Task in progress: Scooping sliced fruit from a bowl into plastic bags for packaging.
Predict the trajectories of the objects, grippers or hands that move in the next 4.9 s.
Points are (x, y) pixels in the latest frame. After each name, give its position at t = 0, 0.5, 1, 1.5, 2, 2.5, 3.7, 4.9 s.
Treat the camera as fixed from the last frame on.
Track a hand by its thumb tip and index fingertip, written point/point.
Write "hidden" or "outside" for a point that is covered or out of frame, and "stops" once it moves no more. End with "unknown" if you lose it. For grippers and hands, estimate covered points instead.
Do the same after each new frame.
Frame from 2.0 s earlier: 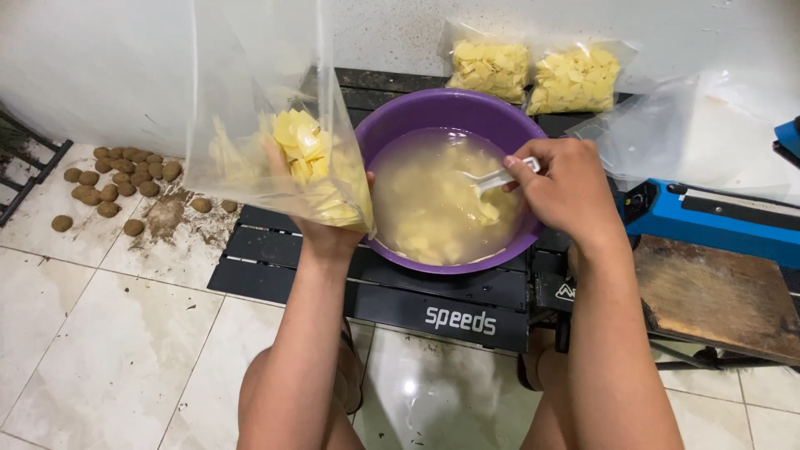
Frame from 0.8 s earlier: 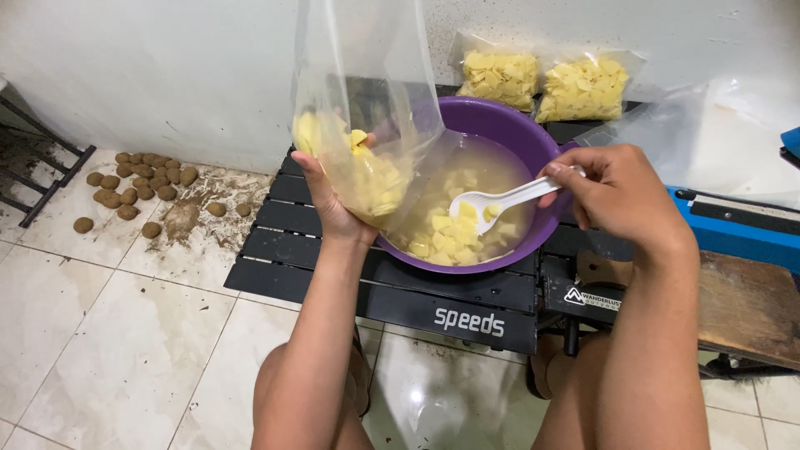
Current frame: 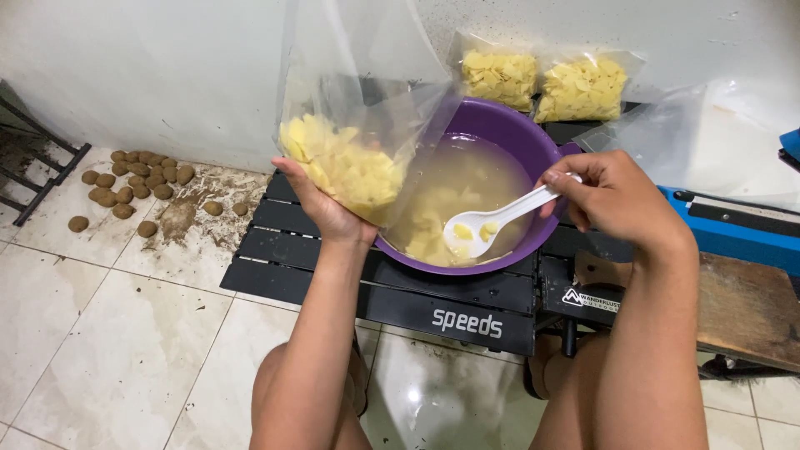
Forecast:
clear plastic bag partly filled with yellow slices: (362, 119) (359, 117) (356, 120) (353, 123) (351, 120) (353, 117) (395, 223) (475, 258)
white plastic spoon: (505, 215) (502, 188) (476, 219) (496, 214) (492, 225) (499, 244) (604, 131) (464, 253)
spoonful of yellow slices: (475, 231) (469, 202) (445, 237) (464, 237) (459, 248) (457, 258) (542, 141) hidden
left hand: (276, 166)/(317, 120) (277, 165)/(319, 124) (272, 161)/(315, 122) (275, 158)/(319, 119) (275, 158)/(318, 122) (276, 162)/(321, 123) (301, 267)/(333, 229) (347, 289)/(399, 250)
right hand: (549, 178)/(542, 201) (548, 160)/(536, 176) (511, 187)/(505, 207) (550, 177)/(535, 189) (547, 184)/(530, 192) (556, 216)/(542, 233) (735, 116)/(709, 114) (515, 247)/(511, 227)

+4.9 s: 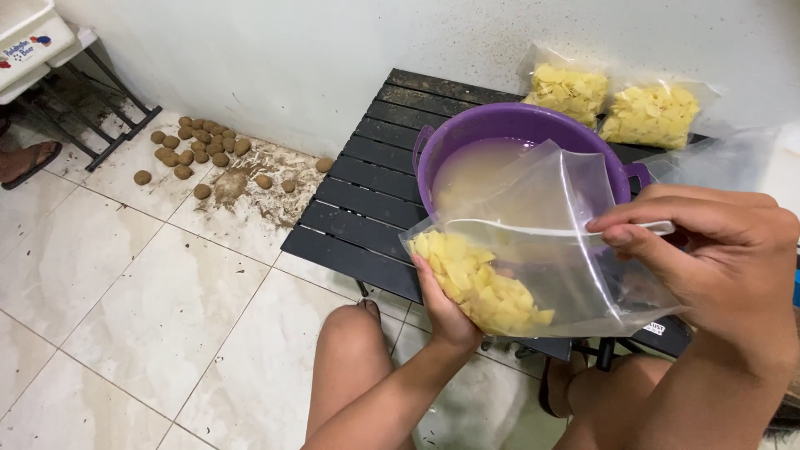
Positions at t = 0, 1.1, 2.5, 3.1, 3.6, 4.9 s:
clear plastic bag partly filled with yellow slices: (540, 250) (545, 251) (475, 200) (353, 161) (343, 167) (443, 172)
white plastic spoon: (552, 233) (573, 250) (685, 150) (609, 182) (602, 192) (663, 137)
left hand: (412, 261)/(464, 233) (405, 255)/(456, 222) (370, 227)/(409, 205) (313, 220)/(340, 175) (321, 209)/(358, 166) (396, 178)/(395, 171)
right hand: (606, 232)/(605, 213) (649, 237)/(631, 236) outside (655, 162)/(659, 168) (621, 193)/(642, 190) (769, 131)/(751, 136)

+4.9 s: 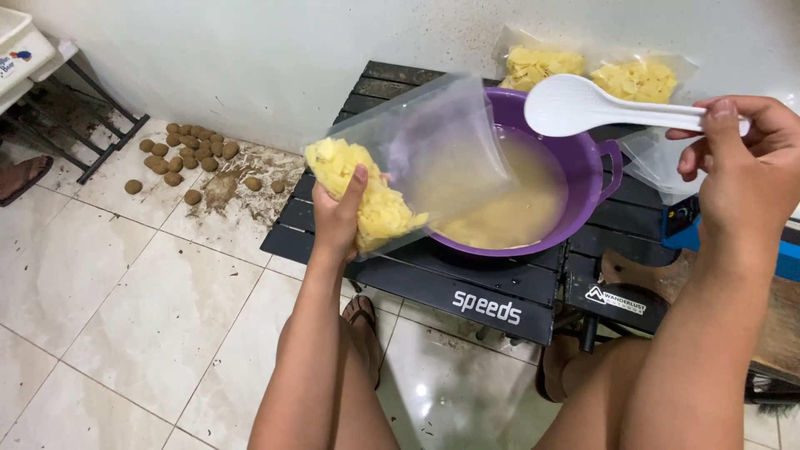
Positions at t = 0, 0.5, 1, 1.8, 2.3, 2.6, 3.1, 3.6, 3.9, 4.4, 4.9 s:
clear plastic bag partly filled with yellow slices: (410, 162) (461, 150) (458, 151) (451, 157) (456, 146) (458, 148) (456, 145) (459, 146) (457, 149) (458, 141) (458, 142)
white plastic spoon: (625, 112) (490, 179) (485, 181) (479, 186) (480, 174) (481, 174) (478, 172) (484, 175) (481, 172) stops
left hand: (362, 171)/(364, 165) (404, 144)/(400, 127) (412, 145)/(401, 116) (403, 153)/(390, 115) (411, 141)/(396, 108) (417, 144)/(397, 105) (419, 145)/(402, 100) (424, 149)/(404, 101) (422, 148)/(401, 101) (426, 142)/(402, 100) (425, 140)/(403, 103)
right hand: (726, 99)/(710, 105) (554, 158)/(556, 151) (547, 174)/(547, 159) (530, 180)/(539, 164) (528, 168)/(535, 148) (525, 171)/(536, 155) (525, 166)/(530, 148) (530, 164)/(537, 149) (528, 160)/(537, 147) (526, 157)/(535, 140) (521, 159)/(531, 140)

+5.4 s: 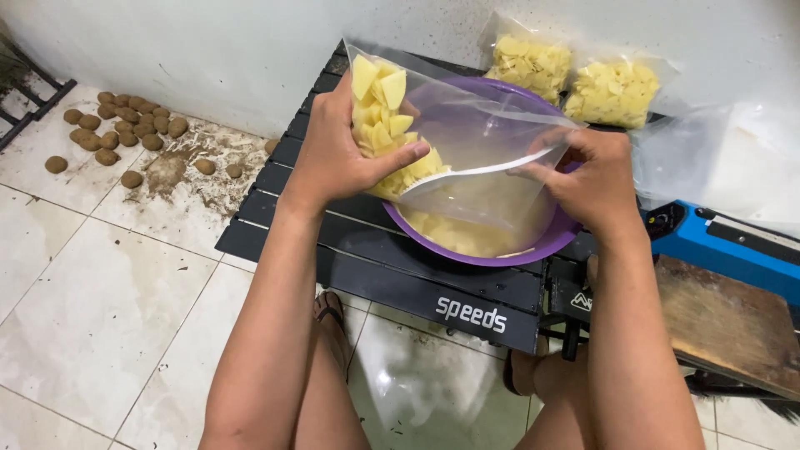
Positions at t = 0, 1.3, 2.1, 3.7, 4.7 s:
clear plastic bag partly filled with yellow slices: (456, 148) (440, 126) (440, 125) (376, 158) (382, 161)
white plastic spoon: (475, 172) (471, 155) (469, 158) (466, 23) (391, 132)
left hand: (424, 147)/(401, 94) (409, 133)/(381, 87) (415, 136)/(386, 81) (301, 199)/(365, 164) (293, 207)/(352, 161)
right hand: (520, 169)/(532, 149) (528, 140)/(533, 112) (516, 147)/(525, 119) outside outside/(405, 25)

